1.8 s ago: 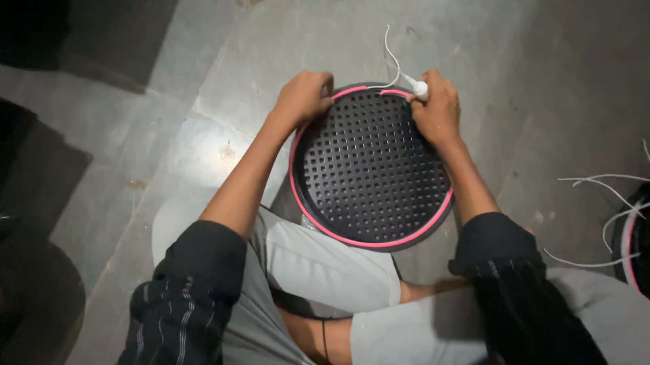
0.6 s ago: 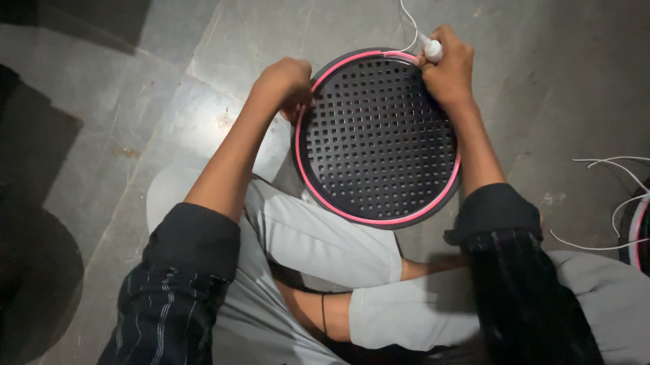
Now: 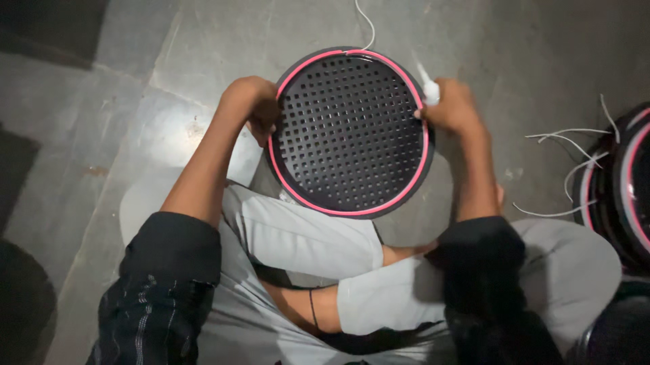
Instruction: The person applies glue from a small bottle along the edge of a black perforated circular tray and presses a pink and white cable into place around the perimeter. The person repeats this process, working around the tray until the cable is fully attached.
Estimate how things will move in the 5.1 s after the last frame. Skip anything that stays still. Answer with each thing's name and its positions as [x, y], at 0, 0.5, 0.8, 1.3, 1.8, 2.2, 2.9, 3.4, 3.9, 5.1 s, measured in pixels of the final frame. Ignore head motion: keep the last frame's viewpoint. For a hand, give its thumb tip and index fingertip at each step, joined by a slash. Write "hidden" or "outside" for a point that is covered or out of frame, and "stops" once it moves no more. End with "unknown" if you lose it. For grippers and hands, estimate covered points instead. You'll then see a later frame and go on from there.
black perforated round tray: [350, 133] [352, 131] [353, 128] [352, 119] [352, 118] [351, 119] [351, 114] [346, 120] [347, 125] [346, 131]
pink and white cable: [351, 214] [353, 213] [354, 210] [353, 202] [354, 200] [354, 201] [359, 193] [353, 196] [354, 203] [357, 210]
small white glue bottle: [431, 90] [430, 97] [441, 102] [456, 88] [478, 88] [503, 72] [483, 56] [438, 49] [433, 67] [409, 48]
left hand: [260, 135]/[252, 128] [259, 137]/[251, 131] [256, 136]/[250, 129] [257, 136]/[251, 129] [255, 136]/[250, 129] [256, 135]/[252, 128] [260, 133]/[257, 126] [278, 74]/[273, 63] [284, 72]/[281, 59] [296, 66]/[274, 66]
right hand: [421, 113]/[429, 94] [433, 113]/[438, 94] [443, 120]/[449, 103] [455, 109]/[465, 95] [473, 115]/[486, 95] [493, 107]/[510, 87] [475, 84]/[498, 67] [429, 68]/[439, 57] [423, 81]/[433, 71] [396, 58]/[411, 49]

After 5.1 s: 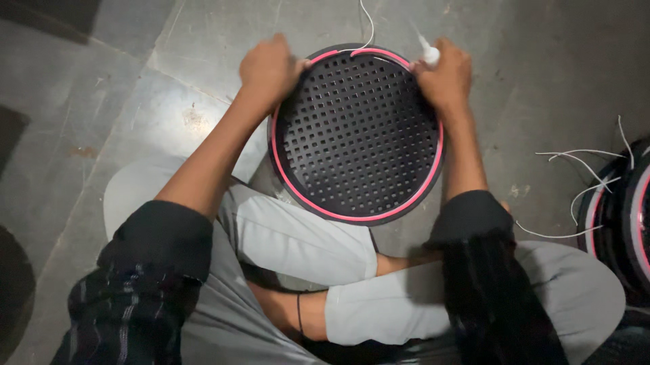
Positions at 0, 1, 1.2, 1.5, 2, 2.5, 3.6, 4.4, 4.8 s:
pink and white cable: [360, 219] [336, 206] [340, 208] [340, 207] [353, 231] [348, 227] [355, 225] stops
small white glue bottle: [431, 54] [445, 69] [448, 68] [448, 68] [410, 61] [397, 57] [446, 68] [422, 73] [413, 69]
left hand: [309, 62]/[285, 60] [298, 64]/[289, 60] [296, 67]/[288, 63] [299, 70]/[287, 60] [334, 61]/[334, 53] [341, 58]/[344, 55] [334, 66]/[348, 56] [343, 60]/[352, 52] [333, 62]/[351, 53]
right hand: [415, 62]/[433, 54] [431, 80]/[449, 70] [437, 78]/[449, 71] [439, 79]/[450, 72] [398, 68]/[408, 53] [388, 60]/[396, 53] [440, 83]/[443, 63] [437, 82]/[430, 65] [430, 82]/[425, 67]

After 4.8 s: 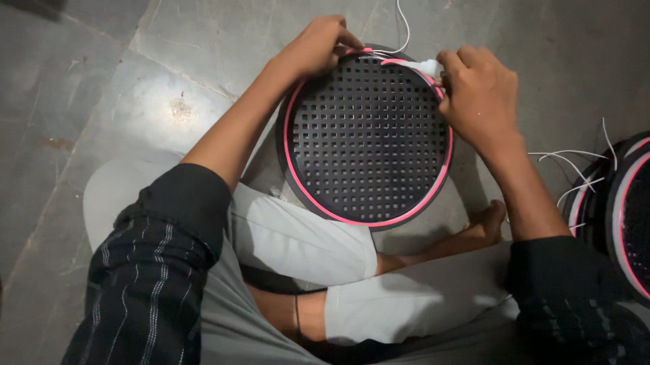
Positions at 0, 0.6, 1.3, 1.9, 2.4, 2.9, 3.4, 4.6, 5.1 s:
pink and white cable: [356, 223] [357, 224] [354, 220] [357, 219] [358, 219] [358, 219] [360, 220] [357, 217] [346, 209]
small white glue bottle: [430, 68] [403, 73] [360, 83] [338, 102] [332, 110] [340, 117] [513, 48] [488, 69] [488, 69]
left hand: [341, 55]/[361, 46] [348, 54]/[357, 47] [343, 52]/[359, 45] [347, 53]/[359, 43] [344, 53]/[358, 41] [346, 52]/[357, 42] [343, 51]/[359, 38] [330, 55]/[333, 40] [297, 80]/[285, 72]
right hand: [447, 83]/[443, 67] [421, 96]/[412, 70] [368, 96]/[371, 78] [346, 111]/[351, 104] [341, 122]/[348, 114] [351, 123]/[353, 110] [509, 65]/[511, 32] [451, 122]/[463, 137] [428, 134]/[467, 137]

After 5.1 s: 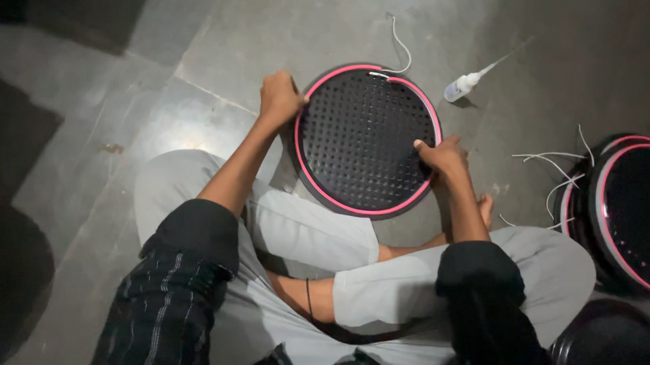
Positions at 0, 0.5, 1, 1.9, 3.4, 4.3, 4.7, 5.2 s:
pink and white cable: [346, 209] [326, 197] [328, 194] [333, 193] [326, 193] [323, 192] [317, 190] [318, 190]
small white glue bottle: [461, 87] [464, 89] [429, 51] [343, 68] [366, 55] [388, 61] [477, 83] [480, 109]
left hand: [304, 96]/[293, 90] [305, 86]/[302, 78] [307, 87]/[301, 77] [302, 91]/[299, 76] [301, 93]/[294, 81] [302, 96]/[295, 84] [291, 94]/[289, 86] [294, 97]/[289, 87]
right hand: [416, 142]/[451, 145] [456, 102]/[484, 89] [428, 67]/[438, 51] [362, 63]/[358, 59] [383, 54]/[388, 51] [408, 71]/[408, 61] [468, 92]/[482, 77] [470, 111]/[492, 96]

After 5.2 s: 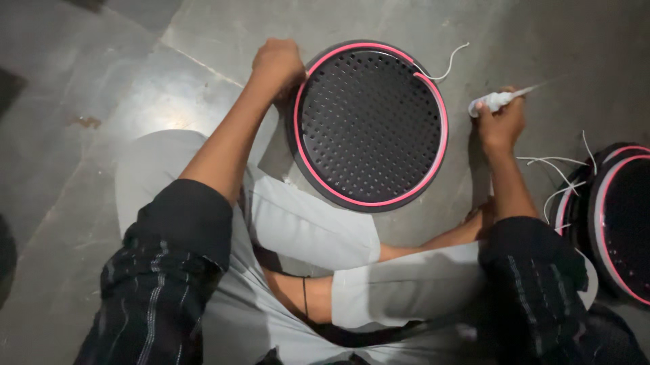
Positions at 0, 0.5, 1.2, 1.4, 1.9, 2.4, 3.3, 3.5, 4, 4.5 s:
pink and white cable: [316, 178] [317, 170] [303, 141] stops
small white glue bottle: [491, 103] [491, 99] [491, 99] [495, 99] [484, 57] [378, 67] [357, 40] [359, 34] [377, 23] [452, 27]
left hand: [295, 75]/[290, 63] [310, 69]/[293, 68] [308, 67]/[304, 56] [307, 71]/[299, 59] [304, 70]/[301, 57] [308, 65]/[297, 53] [302, 68]/[295, 53] [302, 67]/[293, 53] [306, 67]/[297, 55] [306, 70]/[299, 59]
right hand: [480, 104]/[504, 90] [429, 114]/[458, 113] [463, 137]/[469, 158] [491, 107]/[518, 96] [479, 77]/[481, 52] [393, 68]/[388, 56] [380, 32]/[378, 31] [380, 26]/[380, 25] [401, 27]/[397, 23] [462, 47]/[465, 26]

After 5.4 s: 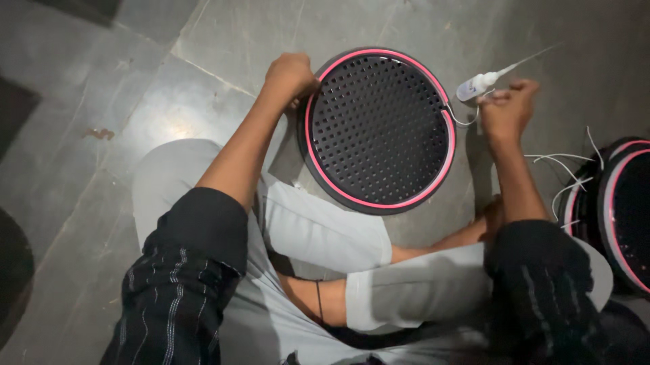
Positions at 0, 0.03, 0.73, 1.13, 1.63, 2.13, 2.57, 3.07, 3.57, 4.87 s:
pink and white cable: [310, 149] [310, 148] [305, 121] [313, 114] [312, 114] [309, 113] [316, 115] stops
small white glue bottle: [476, 86] [476, 86] [476, 86] [476, 86] [476, 86] [476, 86] [445, 70] [386, 92] [370, 75] hidden
left hand: [311, 87]/[304, 82] [310, 87]/[304, 83] [308, 76]/[300, 73] [306, 90]/[301, 74] [304, 93]/[301, 83] [305, 99]/[298, 90] [306, 97]/[299, 87] [309, 95]/[301, 91] [306, 97]/[299, 86] [310, 96]/[303, 97]
right hand: [483, 98]/[509, 86] [488, 98]/[513, 88] [416, 160]/[448, 162] [355, 172]/[363, 162] [337, 179]/[339, 176] [477, 103]/[506, 87] [448, 88]/[449, 67] [419, 118]/[394, 78] [394, 73]/[391, 67] unknown

